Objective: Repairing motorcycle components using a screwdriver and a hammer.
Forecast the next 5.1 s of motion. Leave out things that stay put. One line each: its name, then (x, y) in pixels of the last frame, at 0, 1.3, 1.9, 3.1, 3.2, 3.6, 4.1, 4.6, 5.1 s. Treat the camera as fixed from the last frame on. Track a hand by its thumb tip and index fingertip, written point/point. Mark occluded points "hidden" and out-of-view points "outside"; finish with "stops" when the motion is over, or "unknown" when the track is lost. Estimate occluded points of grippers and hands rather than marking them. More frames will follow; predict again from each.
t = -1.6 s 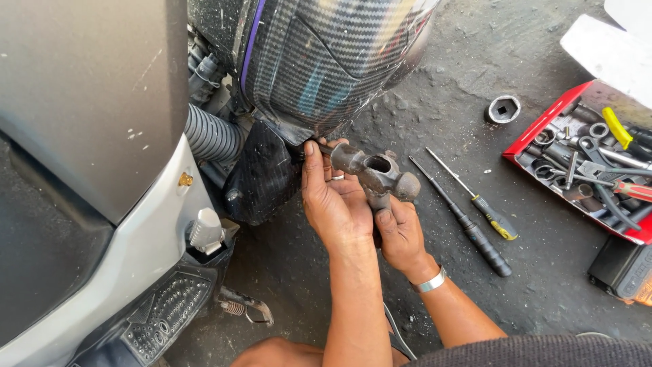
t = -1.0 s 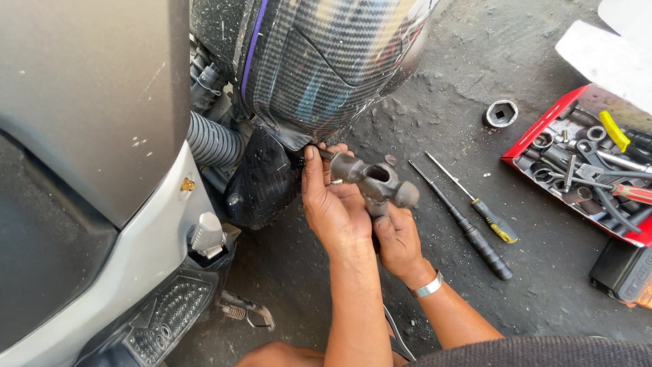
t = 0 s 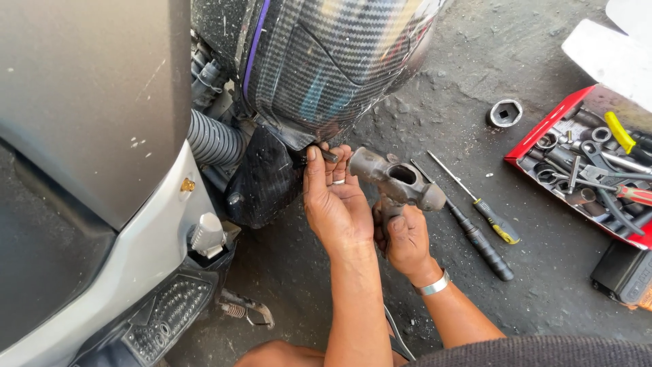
ball-peen hammer: (395, 192) (382, 188) (391, 190) (381, 185) (382, 182) (387, 189) (387, 182) (402, 190) (410, 190)
right hand: (397, 213)/(375, 233) (386, 213)/(381, 234) (391, 216)/(378, 236) (383, 209)/(378, 229) (388, 206)/(379, 230) (389, 215)/(379, 237) (390, 210)/(385, 228) (400, 214)/(382, 232) (402, 214)/(385, 228)

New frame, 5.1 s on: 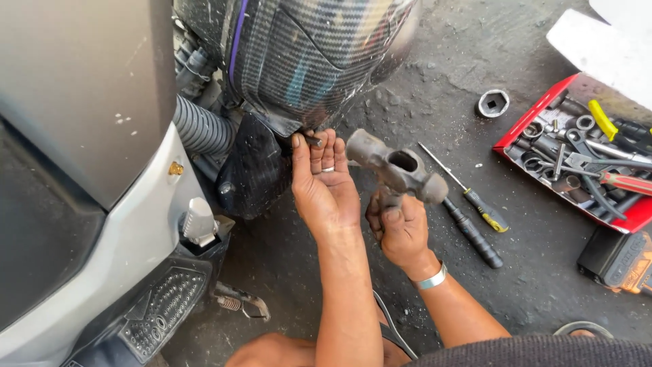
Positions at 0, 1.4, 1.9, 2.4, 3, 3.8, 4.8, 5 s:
ball-peen hammer: (395, 181) (500, 173) stops
yellow and black screwdriver: (471, 195) (469, 174) (417, 207) (390, 202) (373, 207) (382, 200) stops
left hand: (298, 140)/(309, 135) (435, 144)/(441, 146) (373, 159)/(379, 151) (350, 154)/(361, 149) (347, 158)/(367, 167) (331, 148)/(341, 157) (320, 149)/(345, 142) (319, 149)/(343, 146)
right hand: (389, 206)/(374, 220) (478, 191)/(471, 182) (433, 217)/(409, 211) (409, 208)/(387, 210) (390, 231)/(388, 190) (430, 203)/(397, 231) (411, 227)/(415, 200) (431, 217)/(408, 218)

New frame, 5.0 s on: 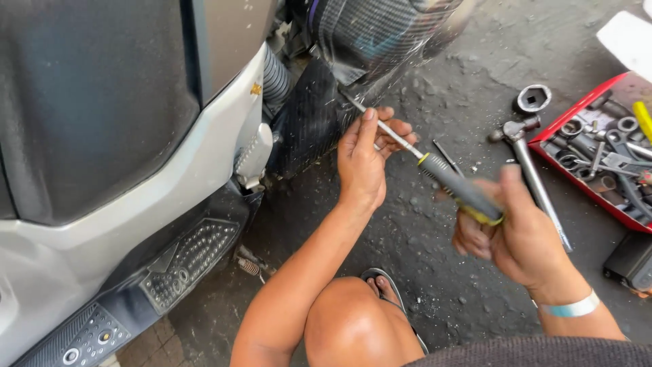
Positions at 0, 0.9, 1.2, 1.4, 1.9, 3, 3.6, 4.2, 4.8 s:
left hand: (369, 114)/(392, 115) (362, 109)/(380, 105) (358, 105)/(377, 104) (365, 104)/(374, 112) (364, 104)/(378, 103) (362, 111)/(376, 110) (364, 108)/(384, 105) (380, 111)/(390, 119) (377, 117)/(391, 115)
right hand: (475, 187)/(450, 188) (462, 195)/(465, 168) (461, 186)/(438, 199) (447, 202)/(464, 164) (513, 181)/(467, 178) (493, 200)/(512, 162) (463, 212)/(502, 148) (474, 195)/(492, 152) (443, 183)/(439, 157)

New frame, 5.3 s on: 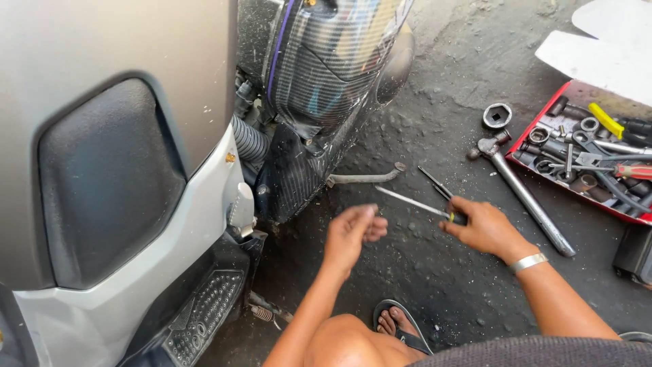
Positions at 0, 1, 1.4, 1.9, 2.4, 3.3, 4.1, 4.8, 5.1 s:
yellow and black screwdriver: (452, 217) (456, 261) (456, 261) (429, 221) (396, 203) (395, 200) (393, 200) (384, 203) (415, 209)
left hand: (369, 211)/(375, 209) (390, 252)/(392, 250) (394, 251)/(395, 247) (396, 207)/(406, 213) (356, 165)/(373, 162) (350, 163)/(356, 168) (344, 165)/(358, 151) (339, 161)/(352, 149) (343, 186)/(338, 176)
right hand: (445, 229)/(452, 221) (333, 145)/(344, 153) (400, 209)/(413, 203) (430, 238)/(444, 242) (404, 207)/(402, 234) (399, 214)/(405, 200) (391, 201)/(388, 217) (358, 186)/(361, 193) (389, 200)/(396, 205)

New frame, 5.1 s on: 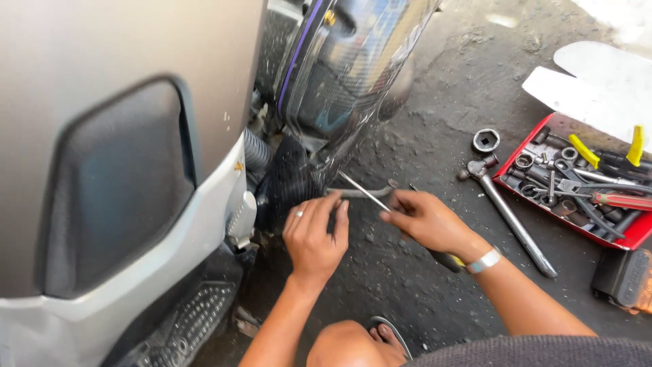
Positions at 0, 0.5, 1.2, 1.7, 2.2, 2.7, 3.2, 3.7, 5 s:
yellow and black screwdriver: (413, 226) (439, 240) (442, 249) (447, 251) (451, 250) (455, 267) (438, 258) (355, 269) (339, 270)
left hand: (347, 201)/(342, 191) (339, 194)/(336, 158) (342, 160)/(344, 171) (343, 163)/(349, 155) (368, 198)/(373, 194) (365, 174)/(360, 169) (350, 226)/(348, 227) (323, 242)/(336, 240) (288, 225)/(303, 218)
right hand: (387, 217)/(394, 222) (427, 244)/(435, 250) (427, 248)/(433, 251) (435, 252)/(439, 256) (440, 252)/(445, 257) (449, 269)/(454, 270) (429, 254)/(445, 264) (346, 275)/(342, 282) (352, 288)/(360, 301)

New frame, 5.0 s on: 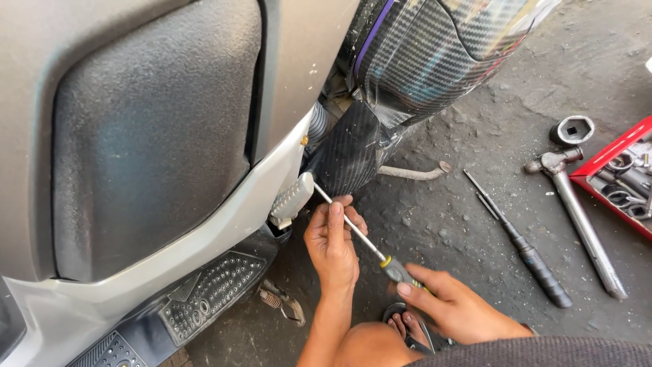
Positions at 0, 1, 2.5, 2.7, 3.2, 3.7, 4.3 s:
yellow and black screwdriver: (393, 270) (405, 261) (399, 264) (394, 273) (399, 263) (408, 268) (405, 265)
left hand: (335, 208)/(351, 201) (336, 202)/(351, 191) (326, 198)/(343, 195) (327, 194)/(344, 199) (324, 190)/(338, 193) (332, 195)/(345, 189) (328, 188)/(337, 194)
right hand: (399, 288)/(406, 302) (400, 279)/(425, 268) (399, 284)/(408, 278) (416, 276)/(411, 276) (418, 284)/(427, 282) (441, 287)/(447, 292) (437, 291)/(449, 292)

